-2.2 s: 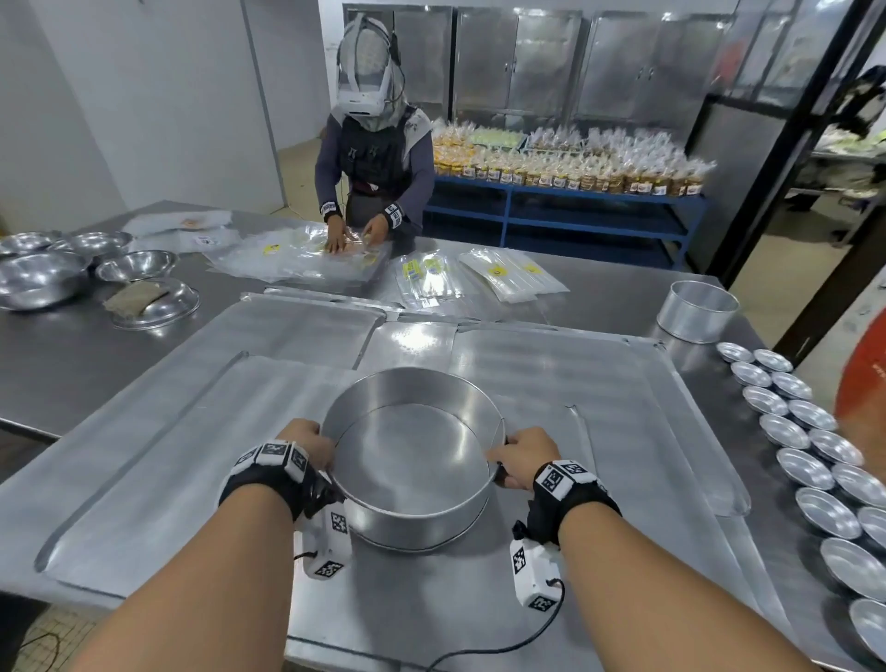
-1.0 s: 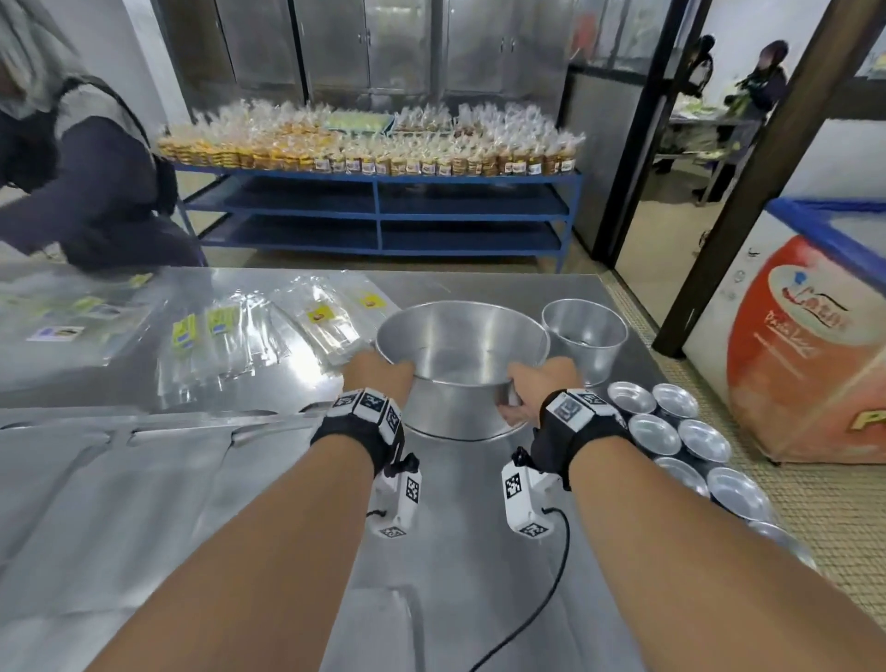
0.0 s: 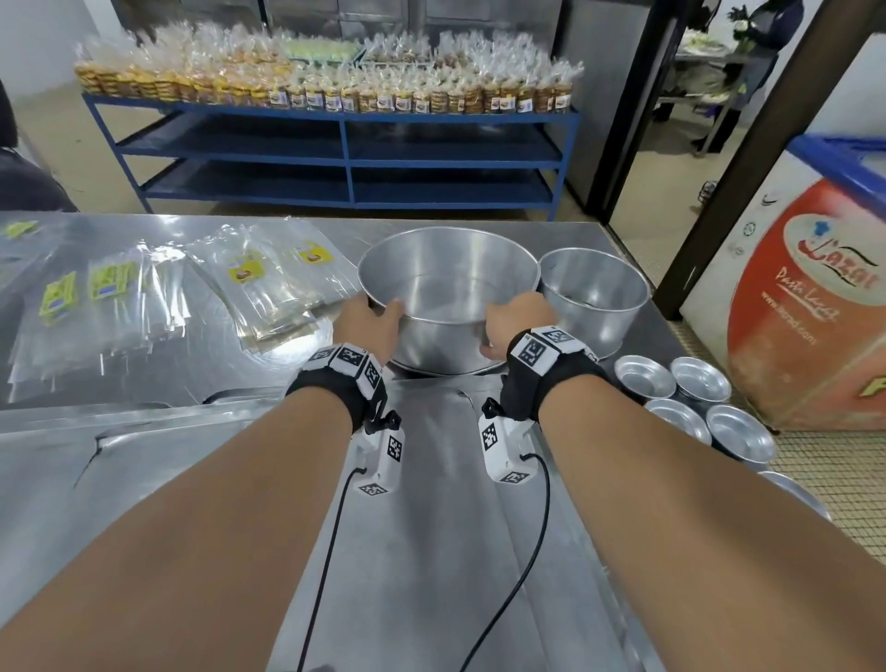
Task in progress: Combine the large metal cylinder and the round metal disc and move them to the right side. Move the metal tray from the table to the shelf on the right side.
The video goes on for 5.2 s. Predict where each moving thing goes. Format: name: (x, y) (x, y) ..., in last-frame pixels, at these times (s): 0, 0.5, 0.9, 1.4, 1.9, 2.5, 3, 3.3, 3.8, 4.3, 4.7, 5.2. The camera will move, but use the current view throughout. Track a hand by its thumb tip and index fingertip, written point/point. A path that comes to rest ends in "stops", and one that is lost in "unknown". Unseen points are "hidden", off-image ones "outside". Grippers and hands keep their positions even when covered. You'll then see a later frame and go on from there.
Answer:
left hand: (397, 298)/(389, 310) (413, 337)/(399, 352) (350, 446)/(343, 414) outside unknown
right hand: (493, 308)/(498, 316) (464, 336)/(483, 337) (437, 455)/(451, 468) outside unknown

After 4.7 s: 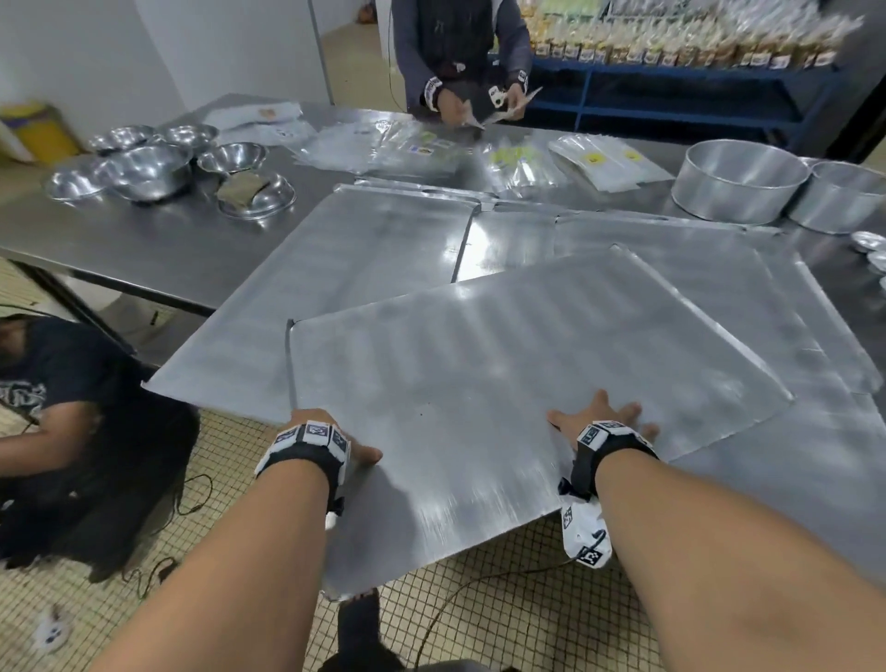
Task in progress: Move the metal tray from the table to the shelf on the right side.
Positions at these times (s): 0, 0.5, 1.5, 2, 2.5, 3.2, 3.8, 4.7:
flat metal baking tray: (505, 385) (486, 383) (465, 379) (506, 380) (605, 397) (666, 377) (725, 362) (731, 361)
left hand: (381, 458)/(319, 441) (394, 349)/(363, 318) (389, 353)/(349, 333) (406, 370)/(406, 362) (516, 407)/(460, 371) (582, 412)/(519, 410) (626, 414)/(583, 426) (630, 410)/(566, 408)
right hand: (548, 416)/(593, 402) (537, 420)/(584, 422) (459, 461)/(529, 525) (571, 466)/(616, 504) (705, 492)/(758, 514) (768, 478)/(827, 487) (845, 460)/(885, 467) (822, 445)/(860, 459)

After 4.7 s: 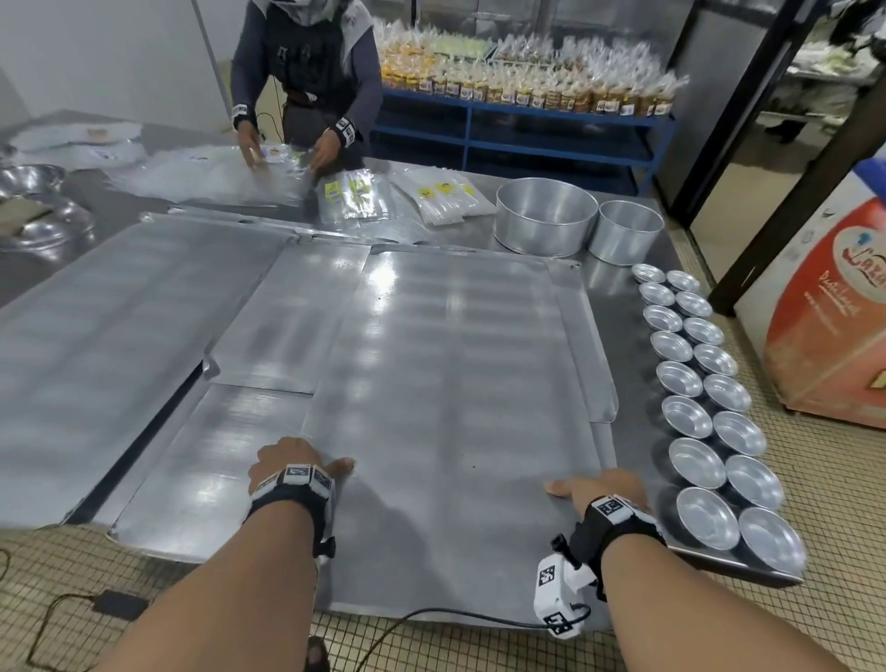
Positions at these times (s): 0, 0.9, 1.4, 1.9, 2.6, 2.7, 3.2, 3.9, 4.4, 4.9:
flat metal baking tray: (460, 402) (420, 408) (355, 411) (323, 420) (231, 432) (224, 451) outside outside outside outside
left hand: (354, 461)/(293, 462) (312, 449)/(282, 455) (241, 439)/(209, 435) (199, 426)/(179, 417) (157, 381)/(159, 369) (159, 384)/(164, 371) (119, 516)/(160, 480) outside outside/(386, 671) outside
right hand: (532, 484)/(576, 493) (507, 481)/(543, 509) (435, 501)/(488, 534) (397, 528)/(441, 557) (237, 612)/(260, 659) (210, 661)/outside outside unknown

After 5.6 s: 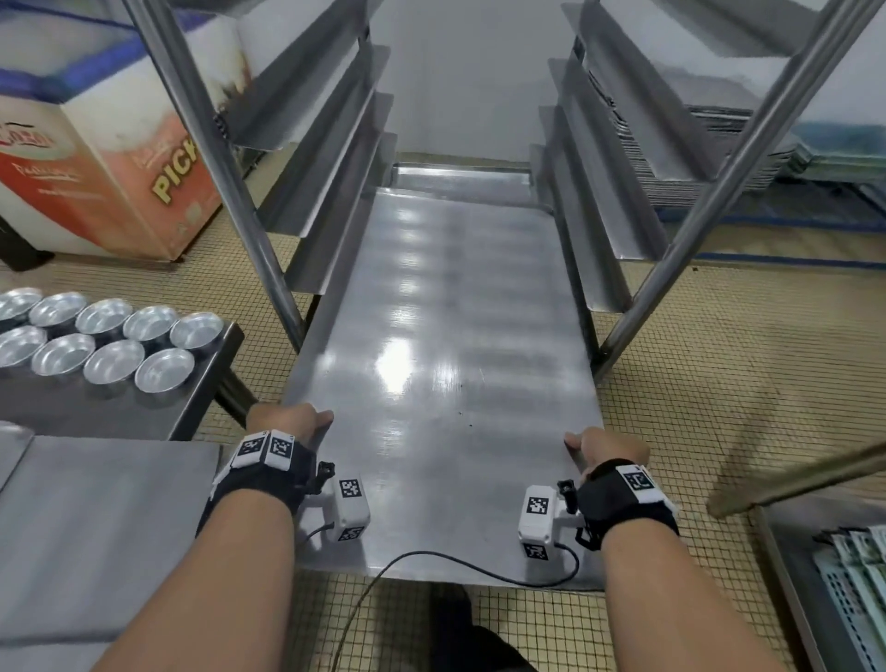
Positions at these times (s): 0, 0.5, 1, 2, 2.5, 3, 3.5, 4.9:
flat metal baking tray: (454, 360) (456, 318) (457, 301) (453, 288) (456, 245) (456, 231) (427, 234) (427, 234)
flat metal baking tray: (11, 450) (11, 450) (11, 450) (11, 450) (11, 450) (11, 450) (11, 450) outside
left hand: (328, 416)/(287, 421) (353, 361)/(326, 364) (352, 344)/(316, 348) (346, 441)/(373, 389) (362, 367)/(386, 326) (374, 342)/(392, 301) (335, 426)/(346, 387) outside
right hand: (579, 441)/(593, 452) (549, 387)/(568, 388) (549, 368)/(574, 371) (536, 465)/(514, 409) (536, 380)/(512, 335) (521, 360)/(512, 312) (473, 399)/(473, 359) outside

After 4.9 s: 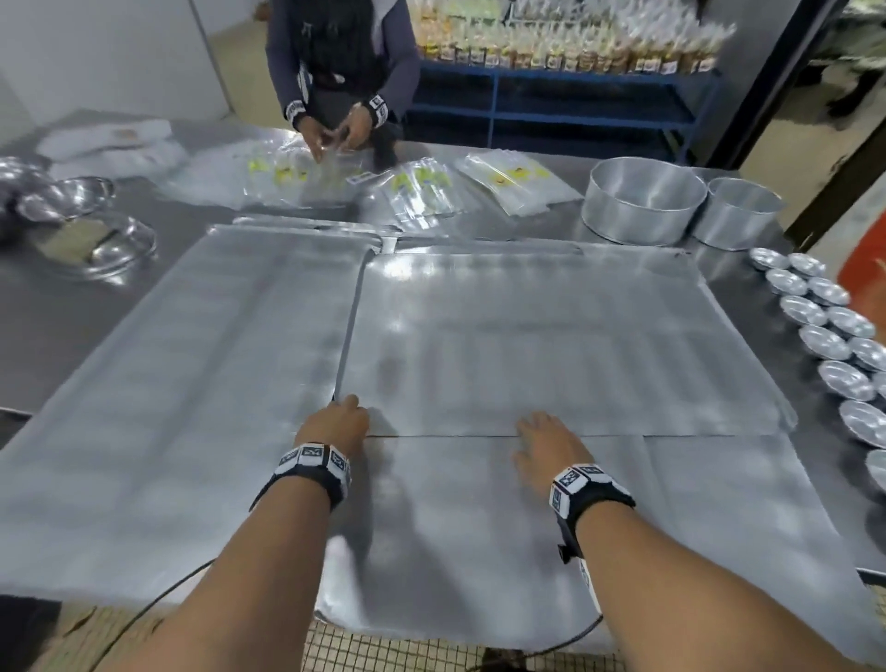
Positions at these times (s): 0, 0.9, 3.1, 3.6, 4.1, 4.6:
flat metal baking tray: (551, 339) (505, 338) (548, 543) (567, 549) outside outside
left hand: (341, 426)/(349, 419) (343, 392)/(336, 368) (461, 482)/(420, 447) (461, 490)/(412, 446) (414, 553)/(346, 507) (368, 588)/(290, 561)
right hand: (519, 449)/(521, 436) (495, 437)/(530, 422) outside outside outside (698, 659)/(705, 649)

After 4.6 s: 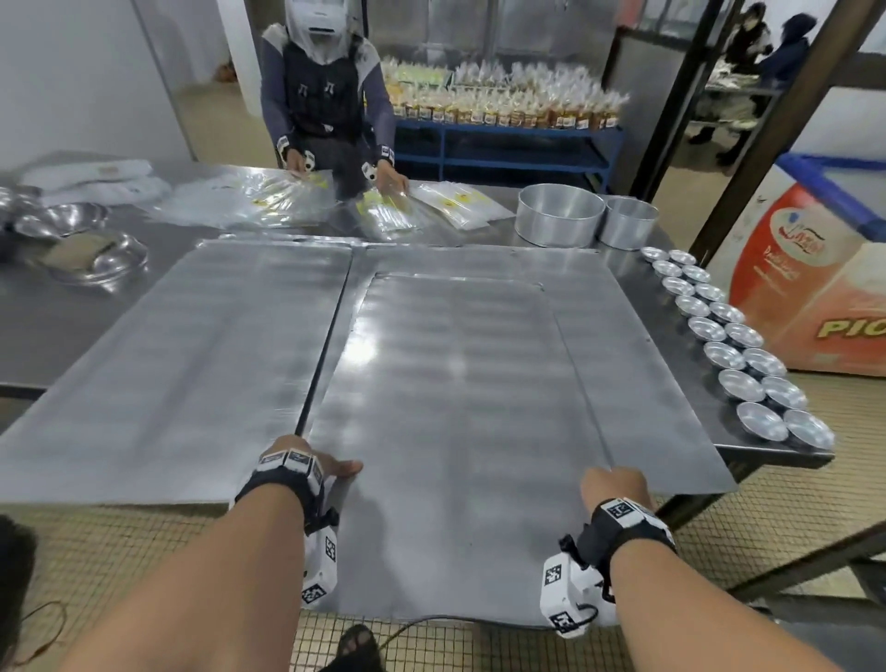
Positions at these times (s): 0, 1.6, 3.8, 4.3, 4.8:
flat metal baking tray: (457, 423) (454, 360) (415, 422) (424, 469) (495, 644)
left hand: (362, 465)/(297, 464) (383, 410)/(323, 407) (322, 386)/(300, 383) (348, 399)/(337, 395) (426, 476)/(430, 455)
right hand: (598, 485)/(606, 487) (555, 404)/(567, 415) (498, 557)/(513, 581) unknown

